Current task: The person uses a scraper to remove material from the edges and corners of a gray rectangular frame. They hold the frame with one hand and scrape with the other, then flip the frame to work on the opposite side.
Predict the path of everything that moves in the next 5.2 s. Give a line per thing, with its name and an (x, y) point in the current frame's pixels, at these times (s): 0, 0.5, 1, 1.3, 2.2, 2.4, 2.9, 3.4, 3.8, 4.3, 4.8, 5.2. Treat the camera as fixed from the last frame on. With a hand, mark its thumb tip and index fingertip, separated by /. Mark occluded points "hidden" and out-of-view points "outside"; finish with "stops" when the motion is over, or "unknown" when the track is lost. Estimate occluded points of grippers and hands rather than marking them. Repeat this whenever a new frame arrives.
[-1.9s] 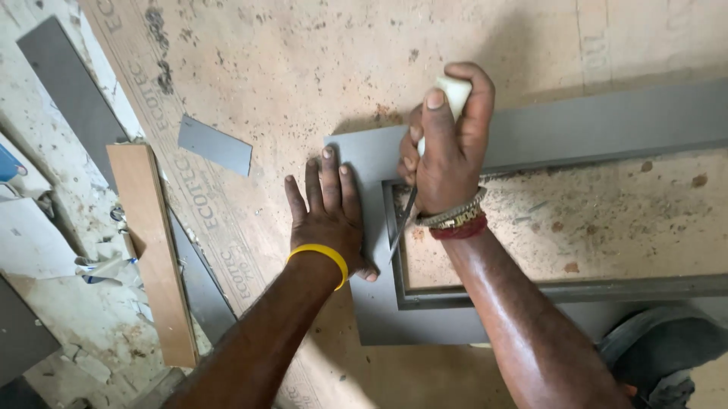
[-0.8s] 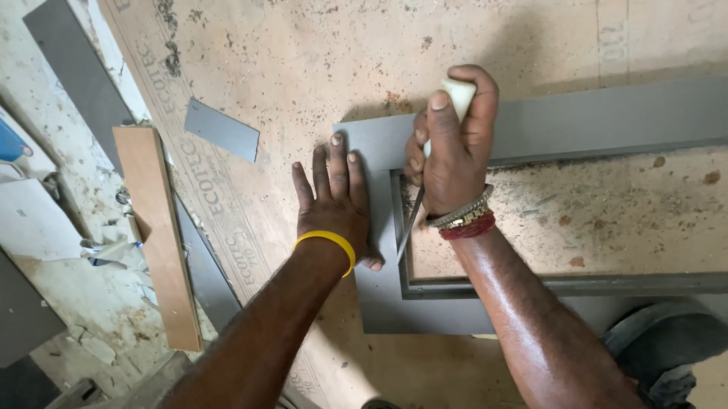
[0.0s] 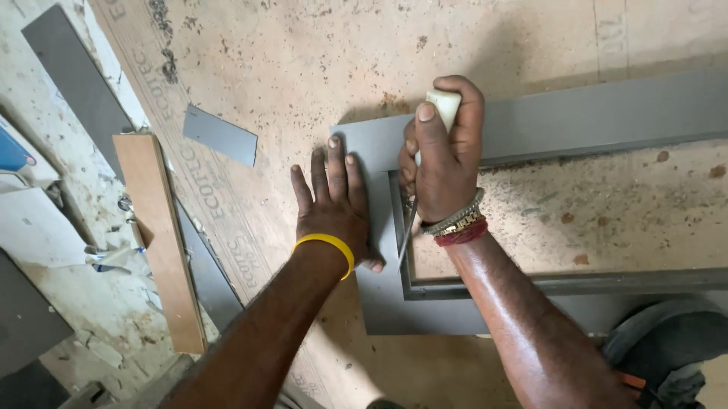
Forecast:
white-handled metal scraper: (423, 170) (434, 168) (441, 175) (426, 196) (435, 172) (441, 171) (427, 179) (428, 188) (424, 198) (427, 190) (436, 185) (433, 193)
left hand: (377, 268)/(346, 151) (375, 267)/(346, 150) (374, 265)/(345, 148) (375, 262)/(345, 146) (372, 263)/(343, 145) (371, 262)/(341, 146) (370, 262)/(341, 145) (369, 260)/(339, 144) stops
right hand: (433, 111)/(438, 90) (438, 126)/(444, 109) (463, 116)/(471, 98) (432, 127)/(437, 108) (446, 121)/(453, 104) (454, 127)/(462, 111) (429, 143)/(438, 126) (439, 134)/(447, 119) (425, 142)/(431, 126) (441, 135)/(450, 119) (439, 143)/(449, 129) (446, 138)/(458, 122)

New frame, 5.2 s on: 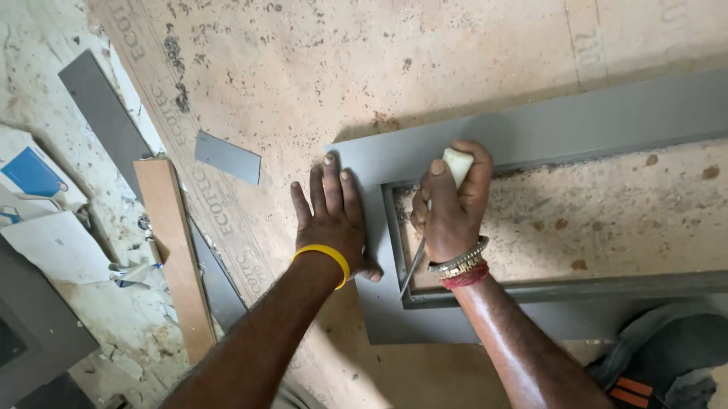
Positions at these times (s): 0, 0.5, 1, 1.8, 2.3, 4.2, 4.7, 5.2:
gray rectangular frame: (557, 130) (561, 122) (564, 116) (546, 118) (567, 118) outside outside outside
white-handled metal scraper: (431, 214) (428, 207) (426, 206) (428, 212) (429, 228) outside hidden hidden
left hand: (378, 279)/(339, 170) (380, 279)/(340, 170) (380, 276)/(341, 168) (378, 275)/(338, 167) (382, 276)/(337, 169) (423, 323)/(410, 277) (462, 340)/(447, 289) (420, 262)/(420, 214)
right hand: (437, 158)/(449, 140) (430, 157)/(441, 139) (426, 161)/(438, 142) (428, 162)/(439, 143) (425, 180)/(441, 159) outside unknown

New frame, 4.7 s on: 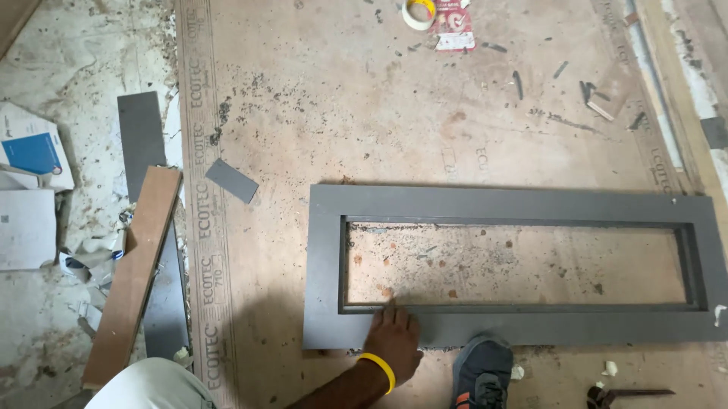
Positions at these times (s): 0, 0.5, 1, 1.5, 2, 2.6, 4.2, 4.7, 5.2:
gray rectangular frame: (514, 204) (544, 195) (542, 185) (526, 192) (569, 227) (618, 216) (542, 179) (539, 180) (539, 173)
left hand: (417, 354)/(406, 316) (395, 285)/(398, 253) (396, 207)/(399, 177) (413, 337)/(422, 297) (441, 278)/(443, 236) (411, 227)/(395, 217) (326, 269)/(304, 277) (430, 213)/(426, 153) (422, 203)/(423, 155)

